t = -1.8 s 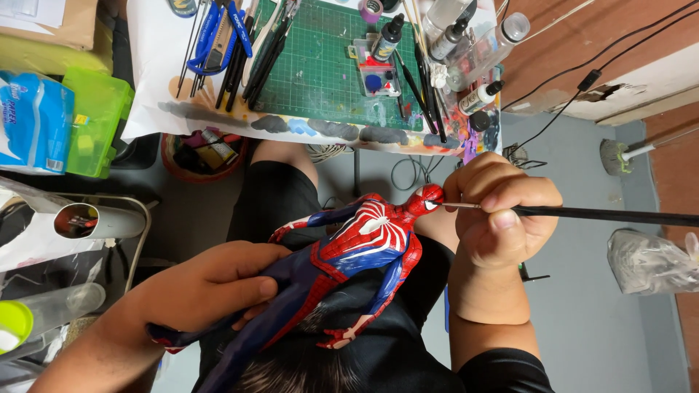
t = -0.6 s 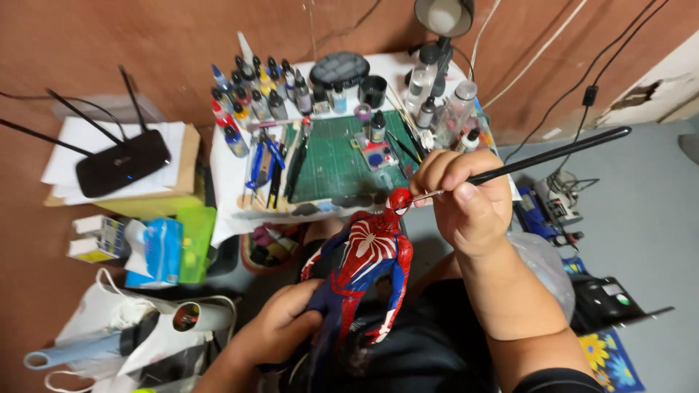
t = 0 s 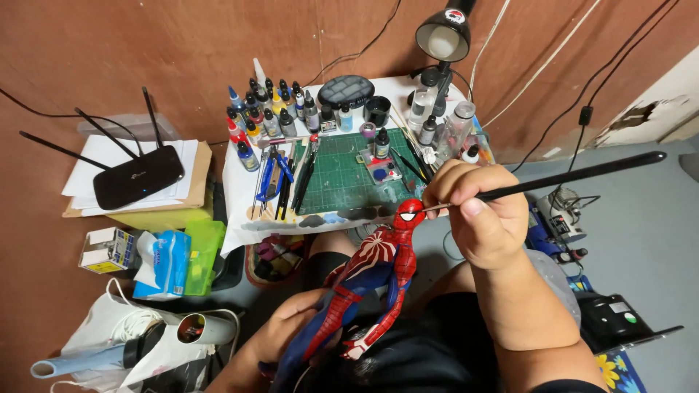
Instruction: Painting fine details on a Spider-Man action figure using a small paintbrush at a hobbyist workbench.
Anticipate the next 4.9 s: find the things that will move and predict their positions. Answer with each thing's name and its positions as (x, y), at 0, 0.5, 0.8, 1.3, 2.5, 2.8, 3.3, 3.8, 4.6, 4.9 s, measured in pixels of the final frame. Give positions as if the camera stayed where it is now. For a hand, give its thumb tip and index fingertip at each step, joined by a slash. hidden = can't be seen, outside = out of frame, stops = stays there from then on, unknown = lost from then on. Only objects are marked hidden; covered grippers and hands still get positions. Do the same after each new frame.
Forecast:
Spider-Man action figure: (352, 288) (355, 289) (354, 288) (368, 301) stops
long black fine-tip paintbrush: (544, 182) (548, 182) (545, 181) (548, 201) (529, 194) (528, 195) (526, 196) stops
left hand: (317, 309)/(341, 307) (314, 321)/(335, 299) (323, 307)/(346, 317) (315, 326)/(331, 308) (323, 324)/(345, 317) stops
right hand: (466, 201)/(457, 202) (477, 200)/(470, 201) (475, 199)/(468, 200) (473, 218)/(466, 217) (461, 218)/(455, 222) stops

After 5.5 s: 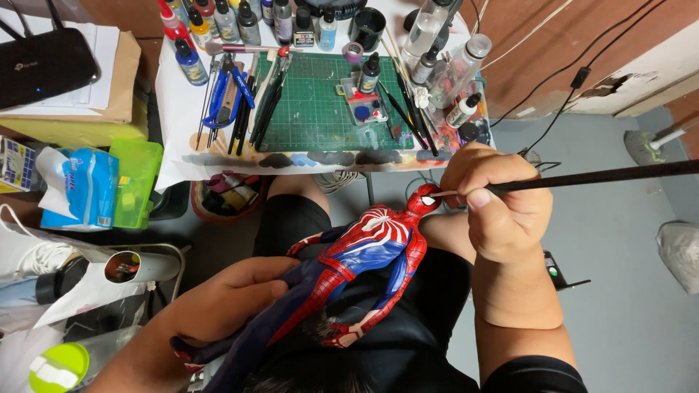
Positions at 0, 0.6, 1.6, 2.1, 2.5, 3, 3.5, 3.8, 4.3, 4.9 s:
right hand: (475, 189)/(466, 190) (475, 189)/(468, 191) (474, 190)/(467, 193) (473, 188)/(465, 194) (475, 190)/(467, 193) (476, 193)/(468, 196) (477, 193)/(469, 197) (478, 191)/(472, 196) (479, 191)/(474, 194) (489, 193)/(482, 192)

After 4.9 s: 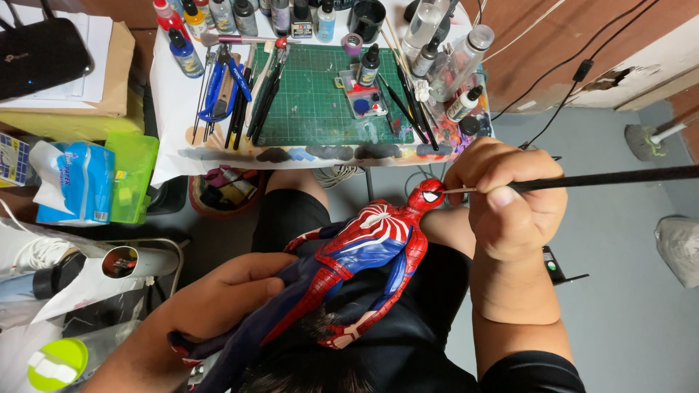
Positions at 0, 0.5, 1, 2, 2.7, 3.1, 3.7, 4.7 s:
Spider-Man action figure: (336, 262) (343, 279) (343, 262) (358, 217) (368, 242) (369, 243) (377, 243) (381, 236)
long black fine-tip paintbrush: (577, 180) (614, 201) (591, 176) (575, 201) (532, 230) (532, 245) (531, 253) (508, 216)
left hand: (280, 285)/(308, 272) (295, 308)/(325, 290) (294, 288)/(310, 281) (340, 239)/(357, 218) (349, 261)/(367, 233) (351, 261)/(364, 233) (354, 261)/(370, 234) (357, 258)/(371, 236)
right hand: (493, 189)/(486, 188) (537, 209)/(522, 206) (537, 189)/(517, 175) (530, 192)/(511, 172) (487, 207)/(480, 194) (477, 213)/(472, 203) (468, 213)/(470, 203) (458, 185)/(467, 180)

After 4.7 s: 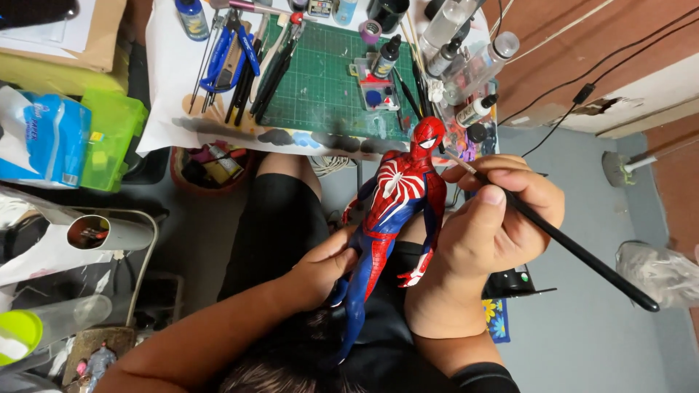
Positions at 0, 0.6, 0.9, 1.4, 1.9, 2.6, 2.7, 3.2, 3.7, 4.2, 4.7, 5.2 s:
right hand: (495, 188)/(501, 184) (491, 190)/(496, 184) (487, 190)/(491, 185) (482, 189)/(486, 185) stops

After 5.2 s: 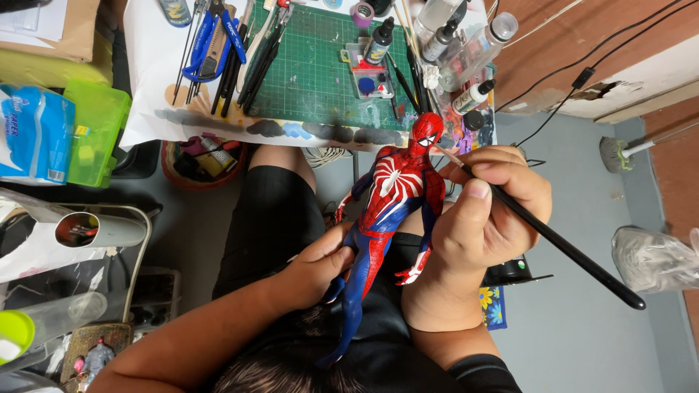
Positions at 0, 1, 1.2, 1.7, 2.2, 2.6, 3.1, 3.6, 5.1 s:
Spider-Man action figure: (377, 229) (377, 229) (377, 229) (377, 229) (378, 229) (378, 229) (377, 229) (377, 229) (361, 217)
long black fine-tip paintbrush: (535, 225) (536, 223) (536, 223) (537, 223) (537, 223) (537, 221) (538, 220) (540, 219) (545, 264)
left hand: (351, 251)/(368, 233) (352, 250)/(369, 232) (351, 251)/(369, 232) (352, 251)/(370, 233) (351, 252)/(369, 232) (352, 251)/(369, 231) (351, 251)/(369, 233) (352, 250)/(370, 231) (337, 231)/(357, 211)
right hand: (481, 179)/(481, 176) (484, 178)/(484, 175) (484, 179)/(486, 176) (487, 179)/(487, 176) (490, 180)/(489, 175) (488, 180)/(490, 175) (490, 178)/(492, 173) (494, 178)/(495, 172) (493, 213)/(490, 207)

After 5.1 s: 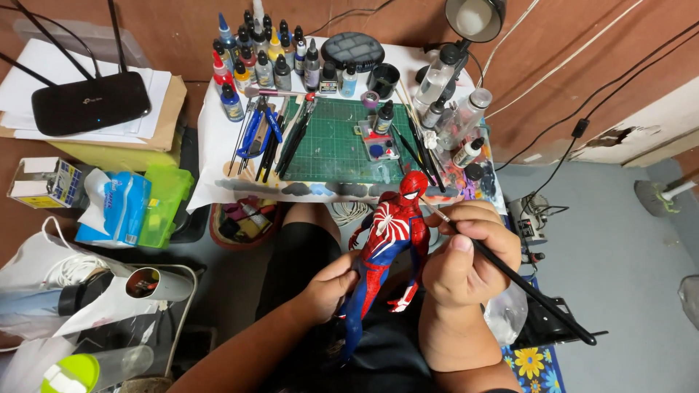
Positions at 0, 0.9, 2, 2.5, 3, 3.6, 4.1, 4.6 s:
Spider-Man action figure: (377, 260) (378, 262) (320, 196) (267, 188) (267, 180) (298, 196) (300, 199) (329, 200)
long black fine-tip paintbrush: (509, 273) (503, 276) (582, 195) (422, 162) (532, 124) (433, 136) (427, 135) (479, 147)
left hand: (356, 272)/(374, 255) (357, 272)/(375, 255) (313, 235)/(326, 225) (282, 203)/(296, 216) (263, 203)/(277, 187) (287, 219)/(293, 196) (288, 222)/(294, 198) (316, 220)/(327, 208)
right hand: (462, 236)/(462, 232) (457, 238)/(457, 231) (532, 170)/(532, 166) (454, 156)/(469, 156) (493, 117)/(483, 124) (407, 135)/(406, 135) (404, 134)/(405, 134) (453, 137)/(455, 128)

